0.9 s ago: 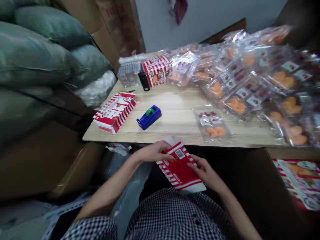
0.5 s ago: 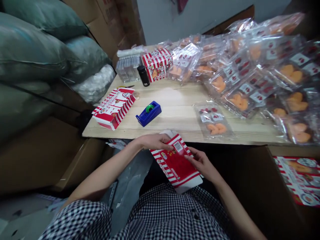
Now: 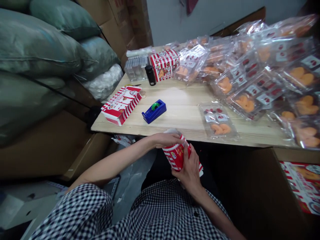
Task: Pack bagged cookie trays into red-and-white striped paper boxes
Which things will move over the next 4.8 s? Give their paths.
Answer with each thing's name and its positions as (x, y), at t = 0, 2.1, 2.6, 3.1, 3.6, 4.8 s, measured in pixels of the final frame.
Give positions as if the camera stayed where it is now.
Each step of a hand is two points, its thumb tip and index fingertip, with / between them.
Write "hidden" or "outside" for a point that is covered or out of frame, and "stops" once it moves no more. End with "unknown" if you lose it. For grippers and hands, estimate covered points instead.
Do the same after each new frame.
red-and-white striped paper box: (179, 155) hidden hidden (204, 116) (191, 175) (193, 175)

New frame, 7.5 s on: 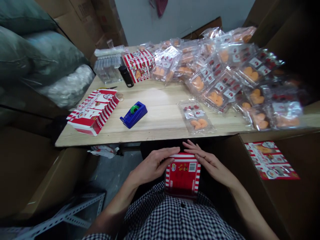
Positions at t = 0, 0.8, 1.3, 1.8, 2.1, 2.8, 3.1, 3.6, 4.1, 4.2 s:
red-and-white striped paper box: (182, 175) (181, 172) (182, 173) (183, 163) (171, 156) (175, 157) (182, 156) (175, 164) (184, 164) (188, 161)
bagged cookie tray: (196, 117) (196, 117) (196, 117) (196, 117) (196, 117) (196, 117) (196, 117) (196, 117) (196, 117) (186, 113)
left hand: (174, 161)/(184, 150) (121, 116)/(121, 115) (122, 116)/(124, 119) (121, 125)/(122, 127) (160, 147)/(160, 143) (173, 149)/(162, 140) (173, 150)/(173, 142) (175, 119)/(174, 109) (192, 112)/(187, 107) (183, 106)/(178, 106)
right hand: (195, 157)/(185, 150) (188, 155)/(183, 152) (189, 156)/(185, 151) (192, 146)/(189, 140) (179, 152)/(173, 148) (182, 153)/(174, 145) (198, 139)/(195, 132) (194, 142)/(192, 139) (213, 147)/(210, 143) (218, 143)/(215, 139)

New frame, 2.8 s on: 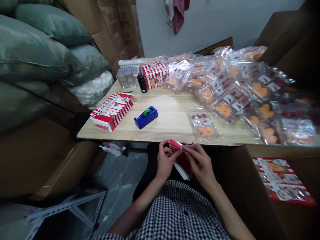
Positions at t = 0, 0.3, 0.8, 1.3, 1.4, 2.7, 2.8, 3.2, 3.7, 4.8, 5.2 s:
red-and-white striped paper box: (181, 159) (188, 159) (180, 166) (189, 167) (193, 164) (187, 116) (187, 116) (189, 119) (193, 127) (197, 88) (196, 83)
bagged cookie tray: (203, 125) (203, 125) (203, 125) (204, 124) (195, 119) (161, 145) (152, 125) (157, 120) (165, 127) (150, 67) (147, 56)
left hand: (180, 151)/(171, 142) (180, 151)/(180, 144) (184, 124)/(183, 115) (200, 119)/(195, 115) (192, 113)/(187, 113) (146, 139)/(149, 137) (143, 127)/(144, 125) (152, 119)/(149, 122) (160, 123)/(159, 129) (139, 61)/(143, 75) (136, 52)/(143, 65)
right hand: (188, 154)/(182, 146) (204, 143)/(202, 137) (200, 146)/(198, 144) (218, 153)/(215, 149) (223, 150)/(221, 147) (185, 142)/(178, 128) (187, 135)/(186, 111) (189, 131)/(182, 109) (192, 138)/(184, 121) (194, 106)/(187, 74) (195, 99)/(185, 65)

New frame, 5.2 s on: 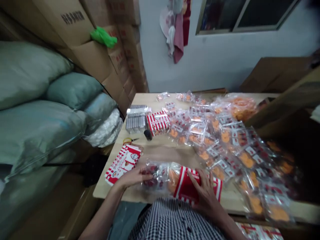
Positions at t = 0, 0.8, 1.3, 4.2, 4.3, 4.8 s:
red-and-white striped paper box: (196, 187) (199, 189) (205, 191) (181, 221) (182, 229) outside
bagged cookie tray: (161, 177) (164, 173) (170, 171) (181, 209) (182, 219) (184, 234)
left hand: (154, 176)/(157, 170) (161, 170)/(161, 166) (164, 171)/(163, 169) (173, 210)/(175, 206) (175, 217)/(177, 214) (178, 234)/(180, 227)
right hand: (195, 195)/(188, 170) (196, 200)/(193, 171) (196, 201)/(197, 171) (192, 211)/(188, 203) (192, 220)/(188, 212) (193, 235)/(191, 236)

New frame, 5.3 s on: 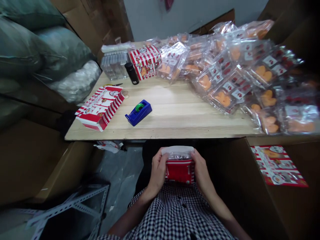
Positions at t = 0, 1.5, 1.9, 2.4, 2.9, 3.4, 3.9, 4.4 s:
red-and-white striped paper box: (179, 168) (182, 161) (181, 163) (182, 160) (179, 160) (180, 162) stops
left hand: (169, 154)/(172, 151) (173, 150)/(179, 146) (173, 150)/(178, 147) (176, 147)/(181, 144) (174, 146)/(179, 145) (172, 153)/(182, 146) (172, 158)/(180, 150) (171, 148)/(175, 140)
right hand: (191, 152)/(185, 153) (193, 149)/(188, 147) (193, 152)/(186, 150) (187, 149)/(182, 145) (186, 146)/(180, 145) (191, 153)/(182, 146) (190, 161)/(181, 150) (186, 153)/(180, 149)

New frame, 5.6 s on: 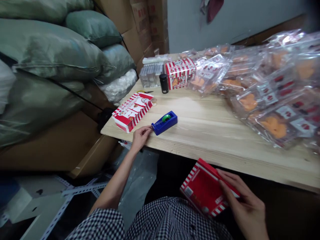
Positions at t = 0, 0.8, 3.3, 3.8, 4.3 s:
red-and-white striped paper box: (207, 189) (225, 148) hidden hidden hidden
flat red-and-white striped paper box: (133, 109) (133, 109) (133, 109) (132, 106) (170, 129)
left hand: (153, 129)/(152, 130) (223, 146)/(198, 121) (171, 120)/(167, 104) (138, 108)/(135, 113) (157, 138)/(159, 129)
right hand: (223, 185)/(218, 176) (229, 158)/(243, 145) unknown

